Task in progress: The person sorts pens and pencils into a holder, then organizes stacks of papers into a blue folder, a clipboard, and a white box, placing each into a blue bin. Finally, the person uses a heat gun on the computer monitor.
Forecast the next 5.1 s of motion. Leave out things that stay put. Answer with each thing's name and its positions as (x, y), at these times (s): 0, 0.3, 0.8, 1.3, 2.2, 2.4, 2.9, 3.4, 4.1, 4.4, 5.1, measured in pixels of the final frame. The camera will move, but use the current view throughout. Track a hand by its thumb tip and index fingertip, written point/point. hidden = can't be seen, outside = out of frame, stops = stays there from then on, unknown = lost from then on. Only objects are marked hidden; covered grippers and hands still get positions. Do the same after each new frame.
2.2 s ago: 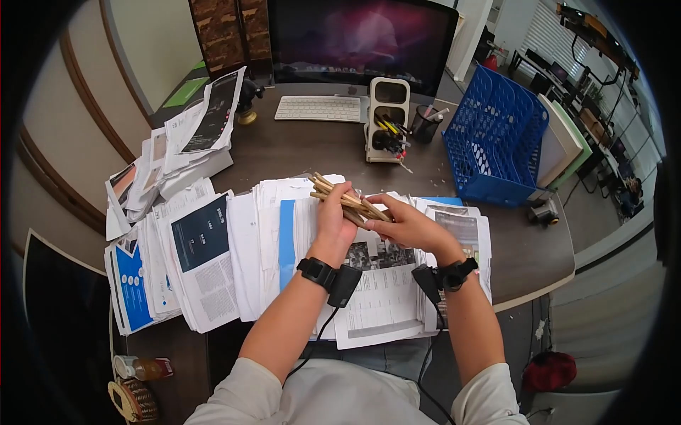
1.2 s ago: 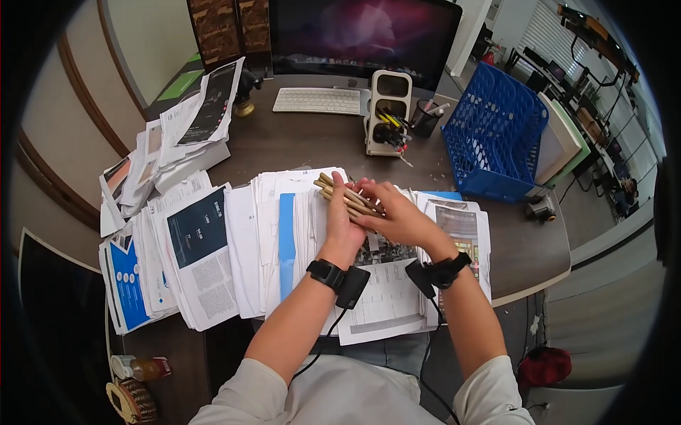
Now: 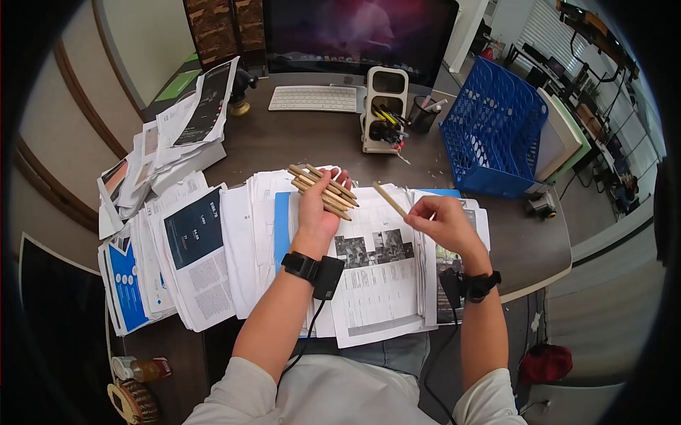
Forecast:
bundle of wooden pencils: (322, 191) (347, 199) (384, 176) (361, 165) (390, 85) (449, 109) stops
cream tiered pen holder: (385, 109) (385, 109) (385, 109) (385, 109) (385, 109) (385, 109) (388, 108) (424, 133) (442, 130) stops
left hand: (326, 172)/(324, 170) (355, 177)/(356, 180) (410, 174)/(395, 154) (375, 142)/(362, 144) (346, 147)/(341, 143) (338, 146)/(334, 142) (376, 137)/(363, 124) (406, 165)/(403, 152) (427, 160)/(421, 149) (430, 163)/(414, 139) (320, 273)/(310, 238)
right hand: (407, 220)/(414, 220) (372, 205)/(380, 199) (392, 175)/(378, 169) (386, 187)/(375, 169) (405, 92)/(406, 85) (379, 89)/(403, 68) (420, 181)/(428, 190) (446, 205)/(446, 211) (446, 204)/(446, 211) (445, 203)/(446, 211) (461, 266)/(480, 248)

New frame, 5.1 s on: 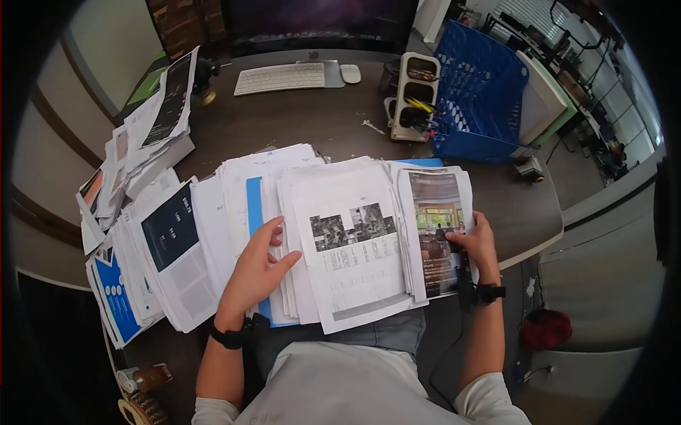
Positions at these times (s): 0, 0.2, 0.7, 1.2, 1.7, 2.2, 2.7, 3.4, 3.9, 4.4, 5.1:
paper stack with color photo page: (437, 232) (443, 226) (433, 227) (428, 229) (424, 236) (429, 231) (453, 225) (451, 220) (473, 215) (421, 230) (489, 209)
paper stack with black-and-white photo page: (351, 242) (351, 242) (347, 244) (344, 245) (335, 247) (316, 243) (341, 245) (315, 246) (324, 246) (331, 249) (333, 251)
left hand: (296, 258)/(282, 222) (291, 272)/(273, 233) (279, 251)/(256, 218) (285, 248)/(289, 234) (275, 242)/(281, 226) (235, 263)/(233, 245) (292, 249)/(283, 223) (272, 257)/(265, 238) (277, 256)/(270, 232) (285, 260)/(279, 243) (266, 245)/(274, 239)
right hand: (448, 236)/(467, 216) (454, 232)/(473, 217) (444, 239)/(470, 207) (437, 240)/(460, 214) (435, 254)/(466, 214) (438, 246)/(457, 219) (459, 237)/(465, 229) (463, 228)/(470, 214) (476, 231)/(483, 217) (434, 245)/(449, 211) (498, 225)/(496, 219)

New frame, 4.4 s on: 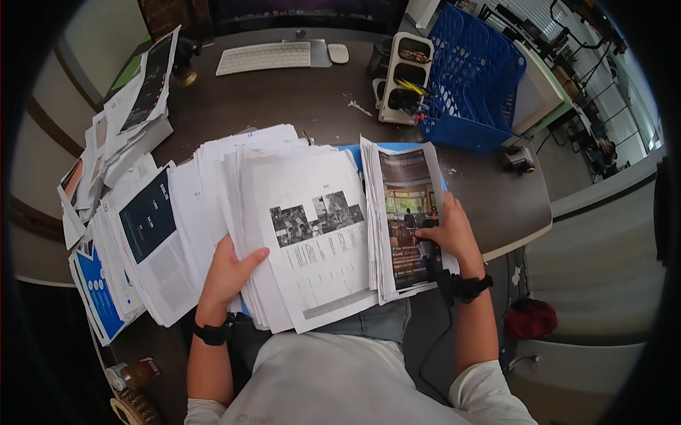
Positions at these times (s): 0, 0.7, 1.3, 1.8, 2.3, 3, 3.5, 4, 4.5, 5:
paper stack with color photo page: (409, 218) (485, 199) (336, 229) (302, 241) (302, 254) (329, 227) (352, 241) (372, 234) (330, 243) (327, 247)
paper stack with black-and-white photo page: (314, 236) (313, 237) (244, 252) hidden hidden hidden hidden (259, 254) hidden hidden
left hand: (265, 249)/(259, 230) (245, 233)/(253, 227) (238, 226)/(253, 221) (235, 229)/(262, 231) (254, 258)/(256, 246) (233, 241)/(251, 233) (259, 257)/(252, 226) (240, 244)/(222, 215) (234, 242)/(248, 229) (260, 251)/(244, 216)
right hand: (422, 233)/(438, 198) (490, 216)/(488, 209) (378, 252)/(394, 230) (340, 275)/(348, 232) (344, 268)/(351, 227) (399, 246)/(397, 234) (387, 234)/(388, 233) (395, 246)/(399, 234) (362, 257)/(366, 236) (362, 265)/(371, 236)

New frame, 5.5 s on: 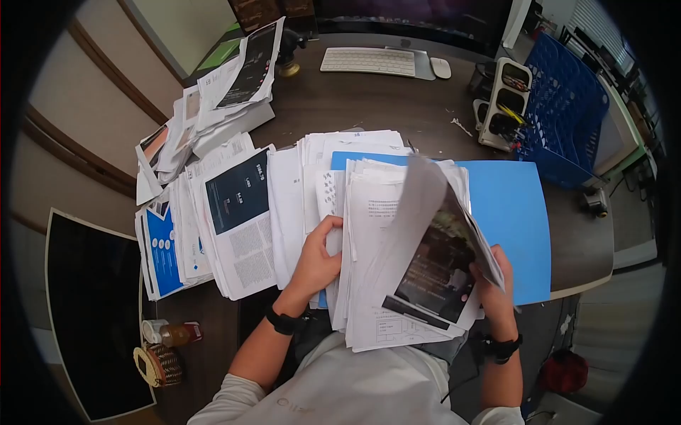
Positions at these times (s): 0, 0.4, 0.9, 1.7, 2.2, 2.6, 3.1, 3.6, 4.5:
paper stack with color photo page: (434, 258) (444, 254) (459, 248) (470, 243) (603, 244) (459, 241) (467, 251) (438, 256) (422, 260)
paper stack with black-and-white photo page: hidden (352, 249) (359, 253) (363, 253) (387, 254) (360, 255) (357, 252) (358, 255) hidden
left hand: (355, 249)/(352, 230) (346, 241)/(346, 223) (362, 247)/(355, 229) (365, 247)/(357, 247) (365, 247)/(350, 248) (366, 246)/(349, 247) (353, 237)/(356, 241) (369, 242)/(371, 241) (356, 252)/(358, 246)
right hand: (469, 272)/(472, 255) (462, 278)/(467, 264) (480, 265)/(480, 263) (487, 265)/(493, 252) (545, 256)/(531, 248) (503, 255)/(503, 239) (487, 266)/(488, 257) (477, 279)/(488, 261) (459, 278)/(463, 253)

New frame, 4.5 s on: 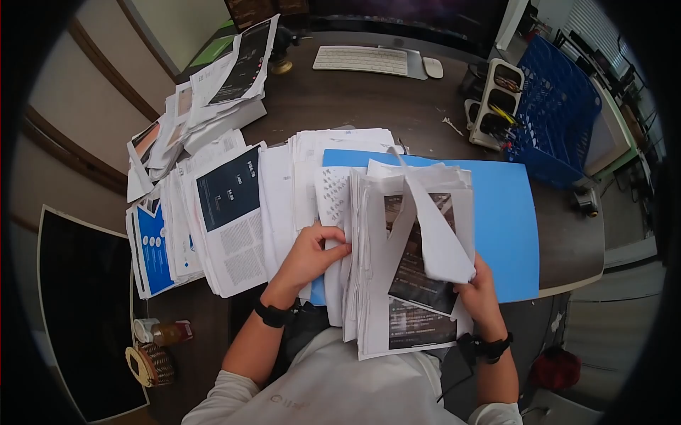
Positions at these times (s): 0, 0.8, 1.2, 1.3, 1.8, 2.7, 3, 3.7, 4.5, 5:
paper stack with color photo page: (413, 257) (399, 258) (381, 262) (383, 264) (373, 266) (435, 179) (427, 191) (433, 158) (414, 179) (433, 187)
left hand: (347, 249)/(349, 243) (337, 224)/(335, 211) (354, 237)/(343, 212) (351, 235)/(344, 214) (348, 250)/(342, 222) (366, 186)/(326, 116) (379, 194)/(341, 123) (352, 149)/(318, 89) (365, 174)/(356, 150) (352, 193)/(336, 151)
right hand: (450, 274)/(454, 250) (436, 275)/(445, 247) (417, 267)/(429, 229) (431, 266)/(433, 239) (412, 296)/(443, 243) (459, 222)/(501, 177) (446, 222)/(485, 178) (476, 195)/(518, 158) (469, 209)/(431, 193) (465, 222)/(482, 198)

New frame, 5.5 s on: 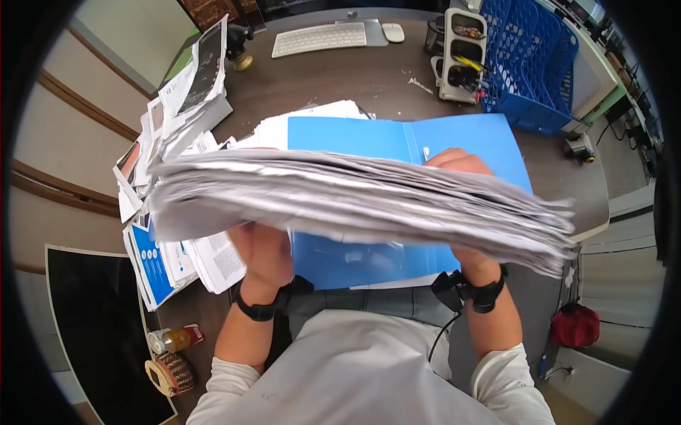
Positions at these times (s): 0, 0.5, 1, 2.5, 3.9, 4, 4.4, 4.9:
paper stack with color photo page: (364, 202) (376, 132) (380, 129) (389, 141) (494, 194) (490, 191) stops
blue folder with metal clip: (404, 149) (404, 149) (404, 149) (404, 149) (423, 205) (424, 205) (421, 212) (419, 215)
left hand: (274, 204)/(265, 163) (312, 157)/(300, 131) (250, 106)/(271, 77) (308, 147)/(308, 124) (353, 226)/(366, 173) (360, 222)/(373, 171) (438, 203)/(440, 140) (445, 213)/(439, 147)
right hand: (431, 221)/(429, 169) (414, 159)/(434, 120) (449, 115)/(473, 69) (414, 185)/(419, 162) (523, 198)/(525, 196) (518, 196)/(521, 194) (514, 193)/(511, 197) (509, 197)/(507, 201)

